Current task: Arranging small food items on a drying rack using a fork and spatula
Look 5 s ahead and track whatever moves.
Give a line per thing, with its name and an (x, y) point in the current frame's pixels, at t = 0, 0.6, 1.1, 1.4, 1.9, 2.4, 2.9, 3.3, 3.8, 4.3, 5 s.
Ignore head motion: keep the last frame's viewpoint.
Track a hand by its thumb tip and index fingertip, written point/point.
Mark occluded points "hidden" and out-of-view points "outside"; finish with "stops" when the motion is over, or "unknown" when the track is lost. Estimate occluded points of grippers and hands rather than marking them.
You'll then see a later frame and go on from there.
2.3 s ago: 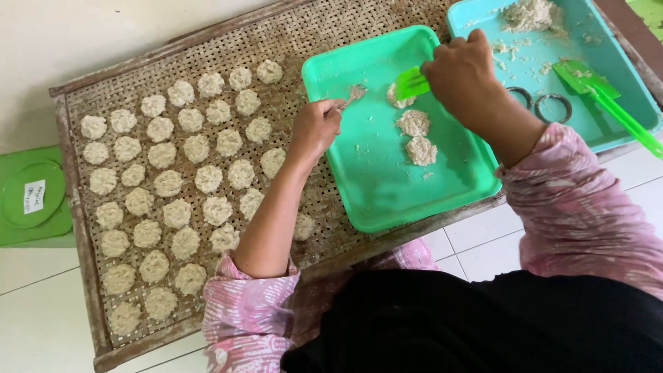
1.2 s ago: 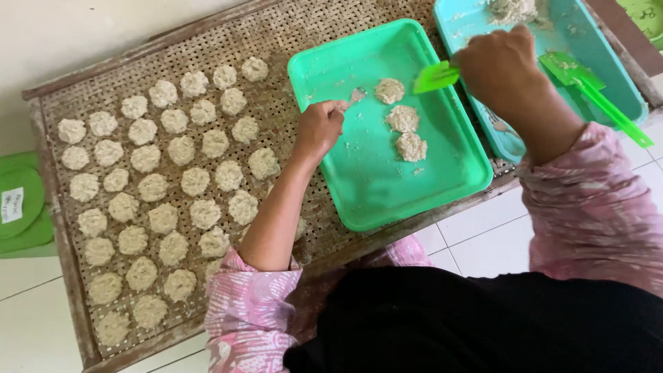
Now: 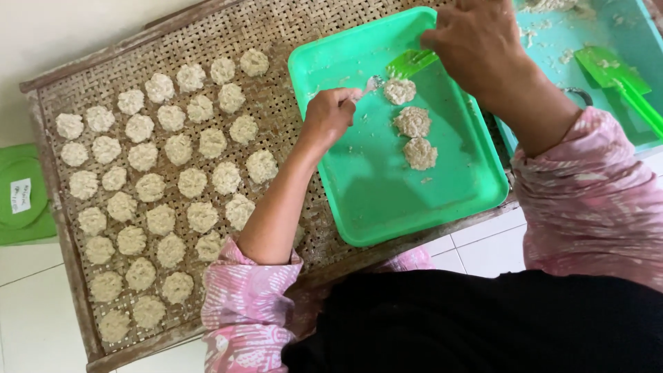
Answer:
metal fork: (367, 89) (370, 95) (357, 95) (363, 94) (364, 101) (358, 93) (361, 97) (352, 98) (232, 67) (251, 107) (257, 107)
small green plastic spatula: (420, 60) (420, 53) (409, 73) (449, 62) (440, 61) (427, 51) (443, 75) (412, 80) (317, 54) (283, 85) (279, 94)
round pale dough patty: (400, 91) (400, 91) (400, 91) (400, 91) (400, 91) (400, 91) (396, 91) (373, 89) (275, 60) (260, 88) (263, 92)
left hand: (351, 105)/(357, 94) (353, 110)/(361, 102) (343, 110)/(349, 99) (349, 110)/(354, 99) (347, 117)/(356, 111) (342, 109)/(351, 103) (344, 115)/(355, 119) (339, 114)/(349, 111) (221, 94)/(227, 77) (242, 125)/(247, 113) (248, 122)/(257, 111)
right hand: (439, 40)/(436, 44) (455, 52)/(437, 43) (443, 67)/(432, 65) (486, 50)/(475, 54) (462, 44)/(452, 43) (457, 37)/(451, 35) (470, 61)/(459, 63) (433, 74)/(420, 69) (339, 47)/(326, 39) (307, 76)/(312, 80) (298, 87)/(307, 86)

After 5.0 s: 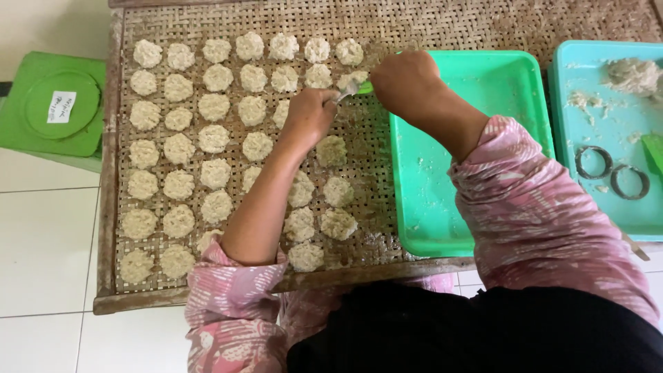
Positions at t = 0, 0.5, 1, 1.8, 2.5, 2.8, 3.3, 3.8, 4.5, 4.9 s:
metal fork: (344, 93) (339, 90) (336, 84) (334, 87) (325, 82) (324, 91) (313, 82) (309, 81) (313, 83) (321, 89)
small green plastic spatula: (368, 87) (388, 61) (374, 65) (371, 64) (376, 66) (379, 71) (380, 73) (372, 77) (377, 53) (380, 56)
left hand: (331, 104)/(342, 96) (325, 103)/(335, 97) (326, 98)/(332, 92) (323, 103)/(329, 95) (313, 98)/(319, 89) (315, 102)/(320, 96) (302, 100)/(306, 89) (302, 97)/(306, 85) (302, 99)/(307, 87) (312, 103)/(320, 112)
right hand: (390, 85)/(397, 87) (418, 56)/(420, 59) (397, 59)/(385, 54) (390, 65)/(381, 58) (399, 70)/(393, 64) (399, 70)/(391, 64) (404, 65)/(387, 60) (389, 71)/(378, 66) (400, 43)/(413, 43) (409, 45)/(400, 48)

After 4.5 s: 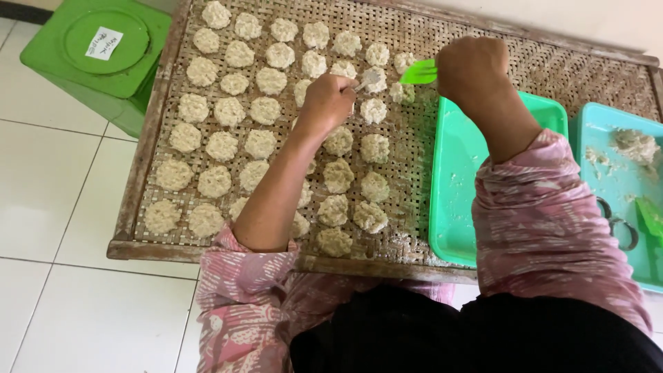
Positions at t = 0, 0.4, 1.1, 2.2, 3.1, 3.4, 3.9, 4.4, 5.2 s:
metal fork: (364, 83) (368, 91) (381, 97) (366, 87) (360, 92) (363, 94) (375, 96) (435, 132) (433, 121)
small green plastic spatula: (427, 72) (431, 76) (427, 81) (432, 76) (408, 87) (406, 88) (481, 82) (567, 175) (495, 146)
left hand: (350, 95)/(356, 86) (356, 102)/(361, 112) (367, 106)/(363, 121) (357, 98)/(362, 88) (346, 104)/(353, 93) (351, 105)/(358, 95) (358, 108)/(364, 99) (416, 147)/(423, 134) (415, 141)/(419, 125)
right hand: (451, 69)/(463, 72) (462, 72)/(451, 73) (449, 75)/(441, 72) (456, 73)/(443, 68) (432, 89)/(430, 78) (427, 87)/(421, 82) (522, 91)/(499, 81) (590, 183)/(588, 176) (526, 143)/(517, 142)

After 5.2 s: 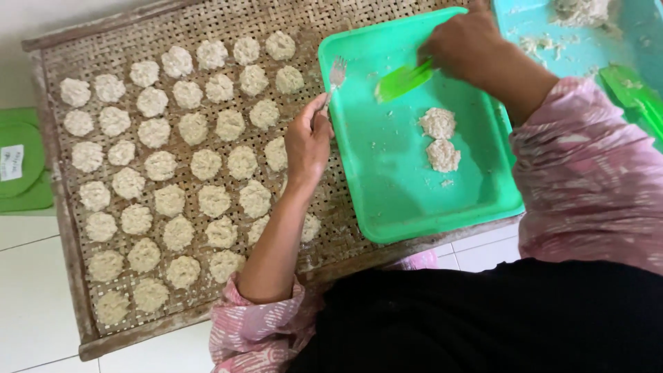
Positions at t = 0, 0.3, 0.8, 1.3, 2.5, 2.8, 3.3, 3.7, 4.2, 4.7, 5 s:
metal fork: (334, 85) (330, 84) (327, 80) (323, 85) (358, 116) (357, 119) (401, 138) (398, 142) stops
small green plastic spatula: (415, 76) (433, 40) (368, 55) (404, 86) (497, 143) (490, 158) (491, 163) (499, 146) (462, 134) (457, 130) (459, 127)
left hand: (325, 114)/(324, 95) (323, 114)/(322, 94) (321, 112)/(322, 94) (320, 119)/(319, 99) (360, 151)/(358, 132) (358, 162)/(354, 140) (390, 180)/(390, 156) (387, 184)/(387, 160) (388, 181)/(388, 158) stops
right hand: (443, 59)/(434, 61) (465, 29)/(444, 22) (389, 37)/(373, 35) (438, 70)/(409, 68) (533, 154)/(518, 145) (527, 176)/(501, 165) (538, 175)/(508, 161) (540, 156)/(516, 146) (502, 135)/(493, 132) (496, 131)/(496, 137) (495, 127)/(496, 130)

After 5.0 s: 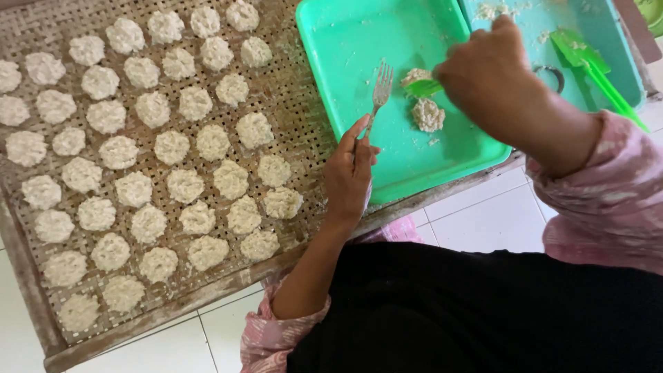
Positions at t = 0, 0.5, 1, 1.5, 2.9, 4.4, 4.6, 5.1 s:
small green plastic spatula: (431, 86) (428, 74) (444, 60) (476, 54) (457, 69) (478, 82) (470, 88) (440, 84)
left hand: (367, 143)/(367, 119) (370, 142)/(369, 120) (370, 141)/(368, 118) (370, 141)/(368, 119) (368, 140)/(369, 118) (365, 134)/(364, 106) (363, 124)/(363, 105) (364, 112)/(369, 100)
right hand: (467, 84)/(468, 87) (462, 68)/(461, 68) (481, 54)/(485, 52) (497, 61)/(501, 46) (481, 70)/(472, 57) (509, 83)/(503, 76) (501, 88)/(493, 79) (473, 74)/(471, 84)

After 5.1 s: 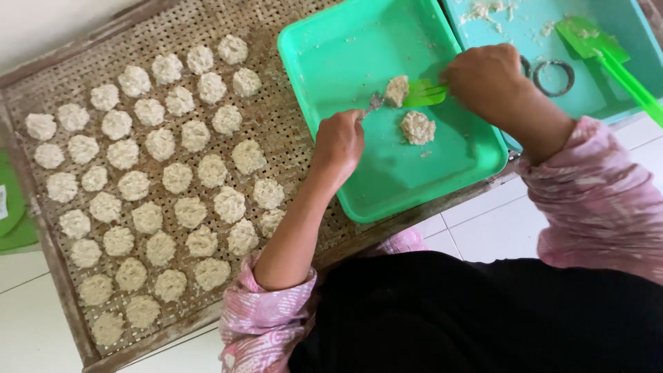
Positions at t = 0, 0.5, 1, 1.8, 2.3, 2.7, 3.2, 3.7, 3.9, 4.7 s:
metal fork: (370, 108) (211, 72) (231, 117) (237, 122) (240, 130) (226, 117) (225, 119) (231, 129) (227, 130) (210, 127)
small green plastic spatula: (433, 91) (358, 41) (277, 81) (262, 74) (264, 80) (260, 61) (259, 73) (276, 77) (269, 62) (260, 70)
round pale dough patty: (397, 91) (294, 48) (241, 112) (238, 115) stops
left hand: (356, 126)/(361, 114) (198, 105)/(200, 80) (223, 141)/(229, 123) (227, 143)/(239, 128) (229, 154)/(236, 137) (215, 139)/(221, 125) (215, 139)/(220, 122) (220, 152)/(227, 138) (215, 152)/(222, 137) (201, 152)/(202, 132)
right hand: (464, 78)/(464, 88) (385, 46)/(369, 28) (290, 63)/(281, 62) (268, 44)/(263, 48) (281, 57)/(276, 60) (287, 42)/(269, 42) (271, 52)/(268, 56) (296, 58)/(285, 57) (296, 51)/(281, 49) (277, 45)/(271, 54)

